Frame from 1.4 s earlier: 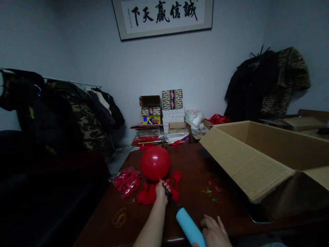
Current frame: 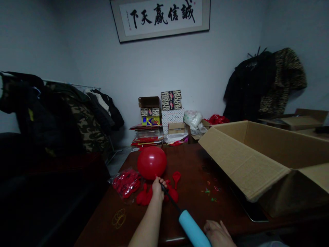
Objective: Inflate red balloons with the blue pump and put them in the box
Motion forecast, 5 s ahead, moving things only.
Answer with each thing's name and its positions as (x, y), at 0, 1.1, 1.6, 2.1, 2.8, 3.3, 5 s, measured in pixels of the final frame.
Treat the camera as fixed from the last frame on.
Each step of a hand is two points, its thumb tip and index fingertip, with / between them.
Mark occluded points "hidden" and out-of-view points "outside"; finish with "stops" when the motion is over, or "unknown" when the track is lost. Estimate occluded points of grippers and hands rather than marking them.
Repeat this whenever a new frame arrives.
blue hand pump: (192, 228) (192, 230) (191, 226) (178, 213) (195, 233) (196, 227) (190, 231)
left hand: (159, 177)/(159, 179) (159, 176)/(160, 179) (160, 178)/(161, 181) (161, 178)/(162, 182) (159, 177)/(161, 181) (161, 176)/(162, 180) (163, 183)/(164, 186)

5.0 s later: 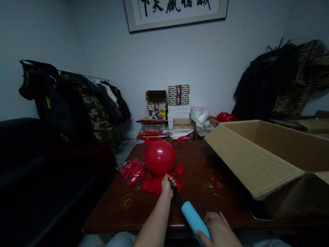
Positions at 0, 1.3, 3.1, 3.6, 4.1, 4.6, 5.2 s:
blue hand pump: (193, 219) (200, 224) (198, 221) (183, 203) (193, 218) (195, 220) (181, 203)
left hand: (168, 174)/(169, 177) (163, 167)/(164, 171) (165, 165)/(165, 168) (168, 170)/(169, 174) (164, 167)/(165, 171) (164, 166)/(164, 170) (168, 170)/(168, 175)
right hand: (199, 230)/(203, 227) (208, 242)/(209, 233) unknown

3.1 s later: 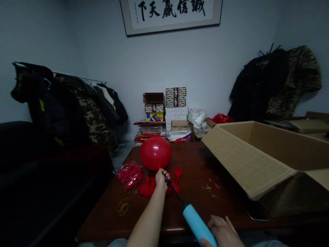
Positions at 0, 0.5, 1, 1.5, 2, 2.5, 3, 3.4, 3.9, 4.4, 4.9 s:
blue hand pump: (196, 223) (180, 205) (191, 220) (192, 222) (178, 205) (190, 217) (195, 220) (183, 203) (179, 198) (194, 214) (188, 207)
left hand: (162, 167)/(163, 170) (165, 172)/(166, 176) (162, 169)/(163, 173) (161, 168)/(162, 173) (165, 172)/(165, 177) (163, 167)/(164, 172) (162, 166)/(162, 169) (164, 169)/(164, 172) (163, 168)/(164, 172) (159, 165)/(159, 167) (160, 165)/(160, 169)

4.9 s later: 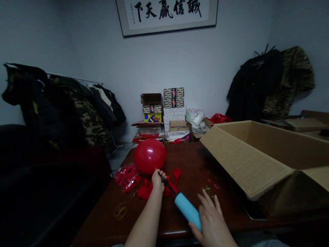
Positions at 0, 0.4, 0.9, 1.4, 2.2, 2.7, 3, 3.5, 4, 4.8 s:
inflated red balloon: (150, 156) (154, 156) (151, 153) (149, 153) (157, 154) (154, 156) (154, 158) (159, 156) (153, 157) (156, 158)
blue hand pump: (188, 210) (177, 199) (192, 218) (184, 207) (186, 214) (195, 225) (183, 208) (184, 214) (195, 227) (180, 204)
left hand: (159, 168)/(159, 172) (161, 170)/(161, 173) (156, 164)/(156, 167) (158, 165)/(158, 169) (162, 168)/(163, 173) (162, 173)/(161, 176) (164, 174)/(164, 178) (162, 172)/(163, 177) (161, 167)/(160, 171) (162, 170)/(162, 175)
right hand: (193, 222)/(197, 210) (180, 208)/(185, 198) (199, 239)/(203, 222) (189, 218)/(193, 208) (192, 227)/(196, 218) unknown

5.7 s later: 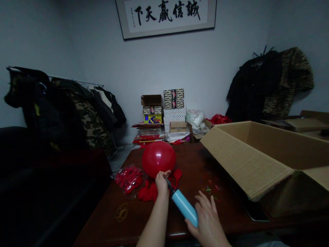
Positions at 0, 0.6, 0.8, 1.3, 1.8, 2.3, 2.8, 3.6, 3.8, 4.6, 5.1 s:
inflated red balloon: (159, 159) (161, 158) (164, 157) (159, 160) (169, 160) (175, 154) (177, 155) (171, 154) (172, 154) (175, 157) (192, 163)
blue hand pump: (184, 207) (191, 213) (198, 213) (190, 197) (188, 200) (190, 204) stops
small balloon clip: hidden hidden hidden hidden hidden hidden hidden hidden (189, 175) (188, 184) (188, 187)
left hand: (163, 171)/(164, 174) (164, 173)/(165, 176) (162, 172)/(163, 177) (169, 177)/(172, 181) (176, 180)/(180, 183) (182, 179)/(186, 182) (184, 176)/(188, 180) (183, 172)/(187, 174) (184, 175)/(188, 178) (182, 184)/(185, 185) (179, 182)/(181, 182)
right hand: (191, 220)/(193, 209) (199, 230)/(201, 219) (202, 226)/(206, 220) (192, 204)/(199, 204) (194, 200)/(197, 195) (213, 184)/(211, 181) (203, 175)/(204, 171) (195, 171)/(192, 172) (191, 176)/(188, 179) (192, 185)/(190, 185) (201, 186)/(200, 188)

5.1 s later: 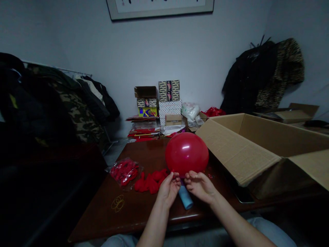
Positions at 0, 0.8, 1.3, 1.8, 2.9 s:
inflated red balloon: (187, 154) (179, 152) (173, 146) (192, 157) (170, 163)
left hand: (174, 173)/(175, 173) (177, 173)/(179, 175) (174, 173)/(177, 173) (173, 169)/(176, 171) (150, 158)/(152, 160)
right hand: (195, 176)/(194, 178) (181, 177)/(176, 169) (174, 173)/(168, 167) (173, 168)/(172, 168) (174, 160)/(170, 160)

